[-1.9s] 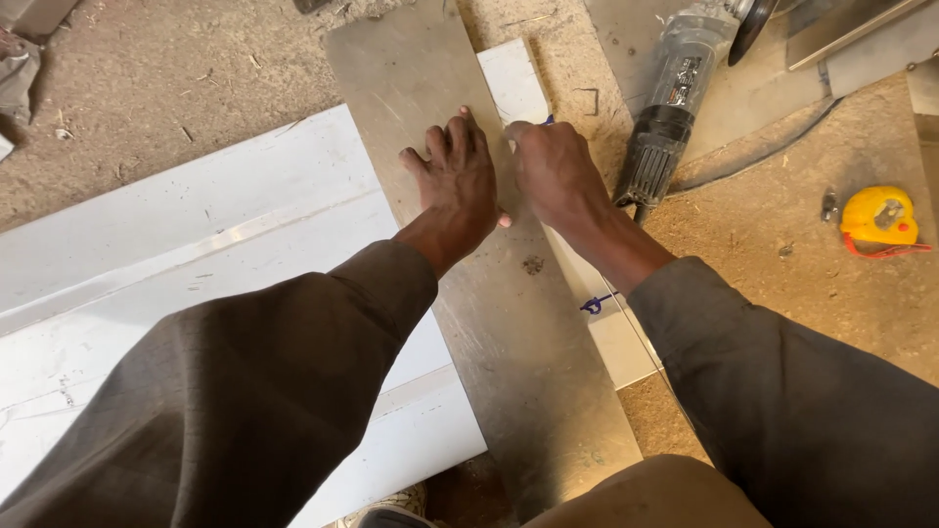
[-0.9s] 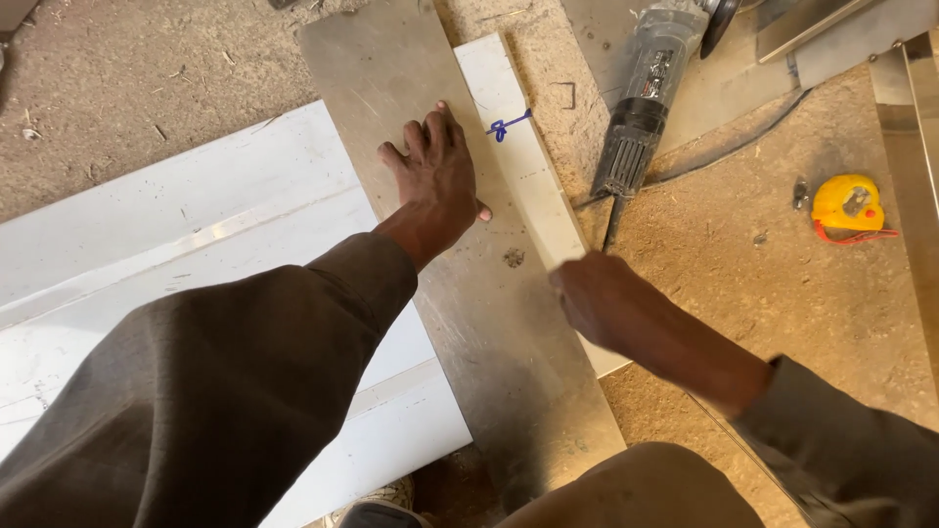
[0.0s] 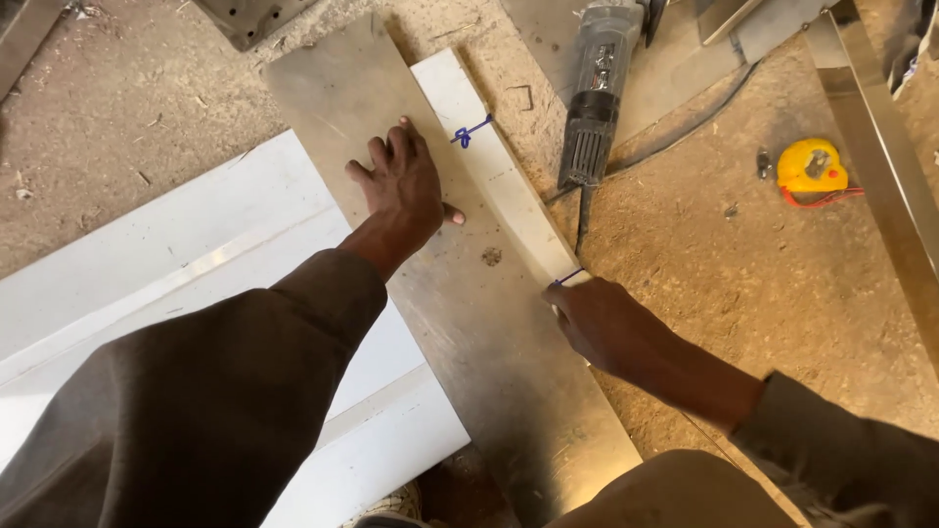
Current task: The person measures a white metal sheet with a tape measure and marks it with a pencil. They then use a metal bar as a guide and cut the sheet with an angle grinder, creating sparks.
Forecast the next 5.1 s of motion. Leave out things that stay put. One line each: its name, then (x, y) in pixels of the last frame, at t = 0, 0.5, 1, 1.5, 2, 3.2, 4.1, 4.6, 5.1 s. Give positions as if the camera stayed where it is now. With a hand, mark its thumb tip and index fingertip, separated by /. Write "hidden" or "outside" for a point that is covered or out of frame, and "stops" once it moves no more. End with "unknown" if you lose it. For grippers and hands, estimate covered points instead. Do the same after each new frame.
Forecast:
flat steel guide plate: (458, 274) (469, 289) (475, 304) (812, 230) (776, 238) (746, 257) (715, 367) stops
thin metal scriber: (716, 443) (636, 378) (784, 370) outside outside (892, 363) (796, 463) stops
angle grinder: (599, 85) (599, 85) (599, 85) (599, 85) (599, 85) (575, 35) (932, 326) outside (815, 223)
left hand: (455, 222)/(407, 125) (466, 220)/(401, 127) (462, 200)/(407, 166) (356, 157)/(364, 156) (471, 280)/(479, 270) (609, 55)/(584, 76) (889, 508)/(819, 417) outside/(790, 409) (761, 438)/(728, 320)
right hand: (566, 317)/(549, 311) (632, 406)/(629, 376) (623, 409)/(615, 425) (928, 378)/(918, 362) (910, 366)/(892, 365) (884, 371)/(855, 370) outside/(875, 246) outside (821, 183)/(772, 175)

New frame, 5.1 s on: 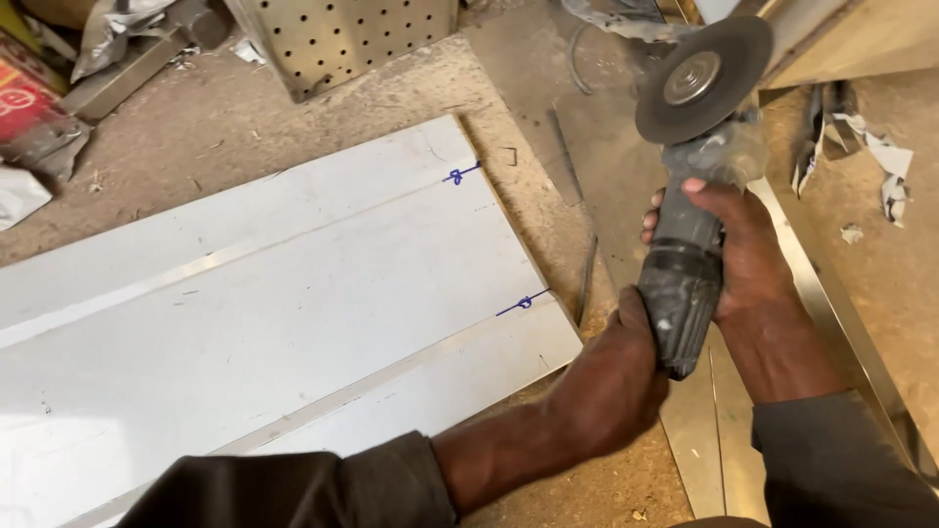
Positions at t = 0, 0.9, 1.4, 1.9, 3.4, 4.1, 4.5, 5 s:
angle grinder: (693, 220) (748, 386) (730, 425) (722, 431) (702, 419) (710, 429) (710, 431) (708, 438)
left hand: (664, 375)/(641, 290) (378, 425)/(409, 355) (375, 445)/(406, 348) (368, 440)/(405, 348) (371, 440)/(406, 350) (373, 452)/(400, 347) (375, 452)/(397, 345) (367, 452)/(394, 343)
right hand: (689, 189)/(666, 191) (714, 383)/(693, 340) (700, 403)/(684, 350) (685, 415)/(676, 356) (664, 429)/(659, 353) (667, 442)/(661, 355) (669, 449)/(679, 358) (669, 449)/(666, 363)

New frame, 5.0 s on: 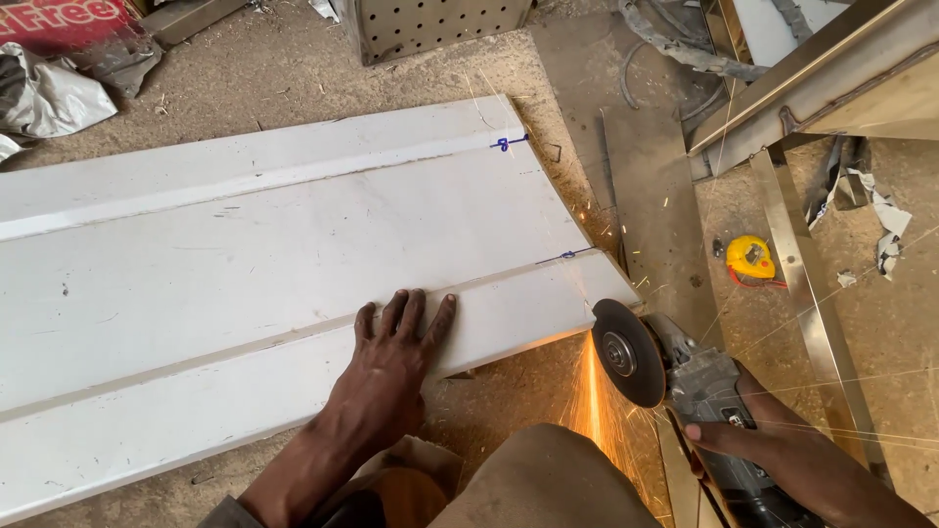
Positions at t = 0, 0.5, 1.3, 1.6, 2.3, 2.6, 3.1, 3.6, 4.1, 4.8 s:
angle grinder: (719, 418) (708, 423) (706, 419) (703, 407) (682, 397) (684, 404) (673, 416) (661, 406) (658, 405) (651, 392)
left hand: (402, 395)/(448, 298) (397, 383)/(448, 295) (388, 385)/(450, 303) (387, 387)/(451, 311) (404, 399)/(449, 317) (402, 374)/(447, 324) (422, 391)/(447, 328) (389, 375)/(441, 329) (392, 375)/(437, 330) (388, 373)/(433, 328)
right hand: (689, 420)/(689, 352) (683, 429)/(670, 375) (674, 417)/(666, 363) (676, 409)/(688, 342) (657, 403)/(650, 354) (657, 405)/(654, 350) (641, 398)/(655, 344) (631, 391)/(634, 342) (625, 389)/(624, 347) (622, 379)/(615, 329)

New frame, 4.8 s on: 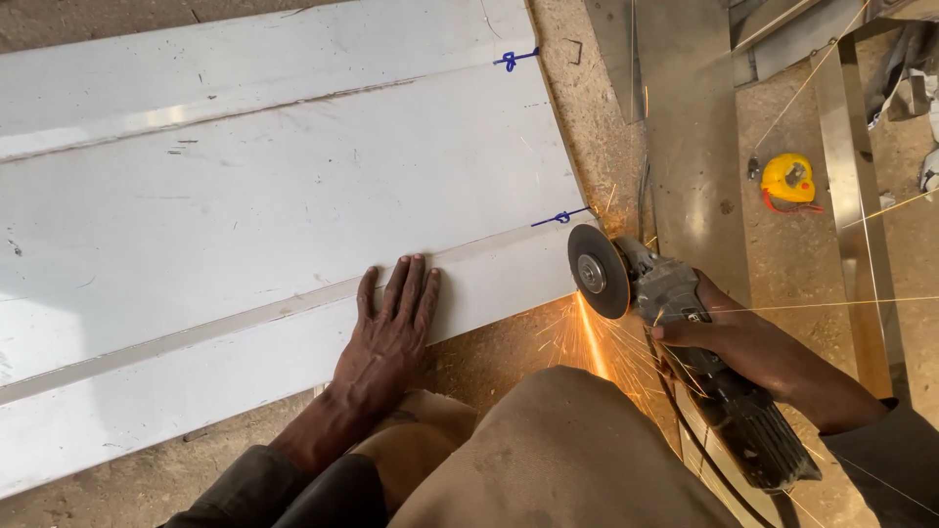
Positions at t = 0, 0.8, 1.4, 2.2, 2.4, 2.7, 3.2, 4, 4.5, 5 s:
angle grinder: (693, 343) (692, 343) (686, 331) (684, 325) (680, 318) (676, 313) (670, 299) (674, 307) (666, 293) (674, 305)
left hand: (388, 324)/(438, 274) (396, 322)/(437, 274) (389, 323)/(437, 274) (409, 327)/(435, 273) (405, 325)/(435, 272) (405, 325)/(435, 272) (410, 326)/(434, 271) (426, 338)/(434, 270) (421, 334)/(432, 271) (405, 322)/(432, 269)
right hand: (662, 330)/(650, 270) (652, 329)/(652, 274) (646, 317)/(646, 256) (645, 312)/(642, 259) (643, 303)/(638, 248) (638, 298)/(630, 246) (631, 284)/(620, 244) (638, 289)/(642, 242) (626, 272)/(625, 221) (638, 285)/(644, 231)

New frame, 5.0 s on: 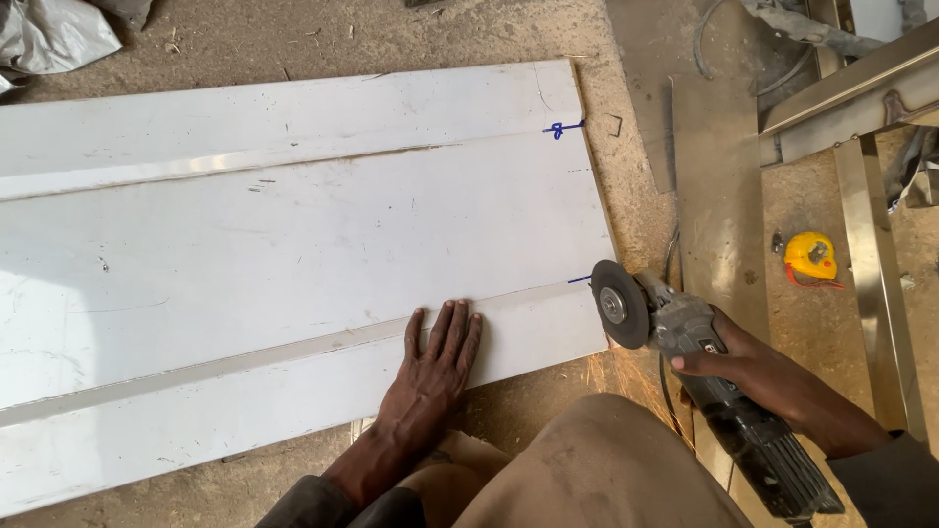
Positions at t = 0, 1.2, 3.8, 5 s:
angle grinder: (707, 374) (712, 349) (708, 402) (708, 387)
left hand: (447, 365)/(480, 319) (472, 248)/(446, 194) unknown
right hand: (676, 353)/(679, 300) (686, 330)/(687, 280) (691, 406)/(688, 357) (689, 397)/(691, 351)

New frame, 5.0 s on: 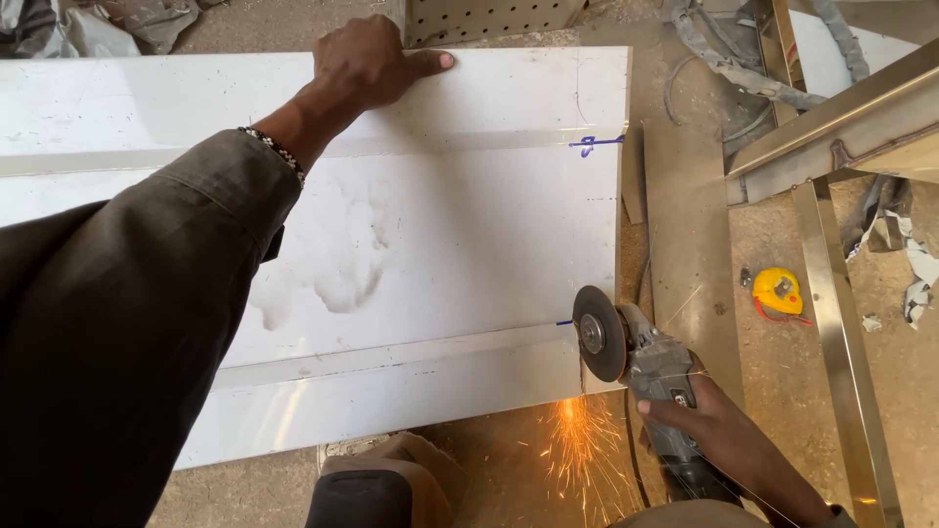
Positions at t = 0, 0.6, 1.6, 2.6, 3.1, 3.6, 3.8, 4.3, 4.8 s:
angle grinder: (663, 393) (664, 385) (661, 385) (664, 369) (653, 382) (661, 370) (664, 359) (655, 368) (660, 361)
right hand: (643, 401)/(649, 361) (643, 389)/(654, 342) (639, 390)/(643, 344) (640, 366)/(655, 318) (636, 385)/(640, 341) (637, 368)/(645, 326) (641, 363)/(650, 321) (633, 368)/(636, 332) (635, 356)/(644, 318)

